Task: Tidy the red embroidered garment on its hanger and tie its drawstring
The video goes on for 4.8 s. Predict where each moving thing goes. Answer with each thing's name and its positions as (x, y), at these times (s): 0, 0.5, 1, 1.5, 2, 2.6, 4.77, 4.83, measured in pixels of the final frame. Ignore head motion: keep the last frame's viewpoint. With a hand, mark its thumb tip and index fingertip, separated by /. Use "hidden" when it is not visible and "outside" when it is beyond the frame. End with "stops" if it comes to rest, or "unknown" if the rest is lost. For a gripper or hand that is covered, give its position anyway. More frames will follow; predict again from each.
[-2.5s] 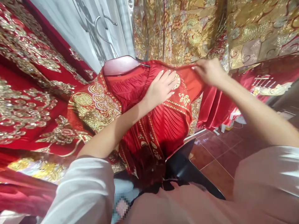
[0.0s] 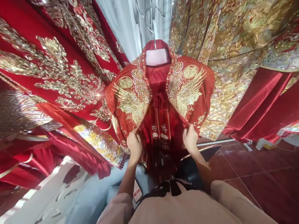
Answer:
red jacket with gold phoenix embroidery: (173, 100) (159, 100) (157, 98) (158, 104) (159, 109) (160, 109) (158, 104) (158, 105)
left hand: (138, 136)/(139, 131) (160, 131)/(158, 126) (144, 151)/(147, 152) (157, 164)/(154, 159) (163, 157)/(158, 153) (164, 156)/(160, 153) unknown
right hand: (186, 130)/(183, 126) (165, 132)/(163, 126) (179, 146)/(181, 145) (173, 160)/(173, 155) (169, 163)/(170, 156) (169, 162)/(170, 155) (157, 142)/(157, 143) (157, 139)/(157, 139)

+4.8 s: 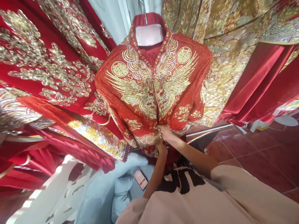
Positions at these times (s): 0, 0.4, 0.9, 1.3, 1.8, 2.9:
red jacket with gold phoenix embroidery: (155, 95) (153, 98) (159, 94) (164, 93) (159, 92) (157, 89)
right hand: (157, 129)/(157, 128) (156, 76)/(153, 73) (210, 58)/(204, 65) (212, 45)/(199, 59) (182, 32)/(185, 47) (164, 109)/(169, 111)

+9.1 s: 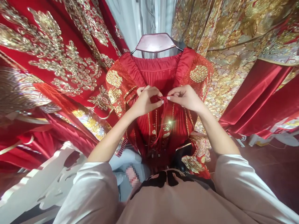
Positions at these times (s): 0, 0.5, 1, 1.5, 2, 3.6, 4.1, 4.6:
red pleated drawstring skirt: (159, 112) (159, 110) (160, 110) (161, 105) (159, 109) (158, 110) (158, 110) (156, 129)
left hand: (162, 101)/(161, 100) (164, 100)/(164, 100) (149, 93)/(154, 101) (153, 93)/(147, 108) (155, 100)/(156, 99) (135, 78)/(130, 76) (105, 63)/(99, 68) unknown
right hand: (167, 98)/(168, 101) (167, 103)/(167, 104) (165, 106)/(167, 108) (164, 108)/(166, 110) (161, 101)/(159, 99) (183, 75)/(185, 71) (206, 62)/(209, 59) (190, 92)/(190, 90)

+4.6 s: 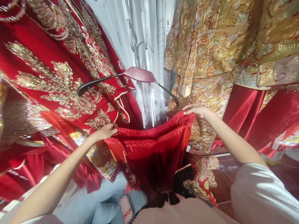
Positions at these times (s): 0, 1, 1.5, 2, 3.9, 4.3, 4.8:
red pleated drawstring skirt: (152, 149) (154, 135) (155, 133) (160, 132) (150, 130) (149, 130) (147, 126)
pink and black clothes hanger: (140, 75) (150, 76) (146, 76) (145, 77) (148, 76) stops
right hand: (182, 112)/(183, 110) (197, 83)/(199, 86) (187, 88)/(187, 93) (199, 85)/(196, 84) (165, 77)/(169, 83) (157, 136)/(160, 135) (155, 133)/(155, 133)

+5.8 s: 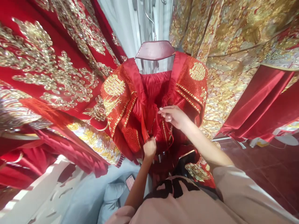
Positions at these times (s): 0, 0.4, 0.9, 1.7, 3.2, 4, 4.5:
red pleated drawstring skirt: (153, 112) (154, 112) (156, 114) (157, 109) (158, 114) stops
left hand: (154, 140)/(154, 141) (152, 143)/(153, 145) (169, 123)/(167, 113) (158, 120)/(155, 130) (117, 71)/(117, 74) (162, 80)/(156, 90) (159, 84)/(160, 88)
right hand: (160, 109)/(161, 111) (161, 117)/(166, 124) (165, 137)/(167, 144) (160, 122)/(166, 122) (168, 92)/(171, 91) (161, 90)/(154, 83) (165, 83)/(167, 75)

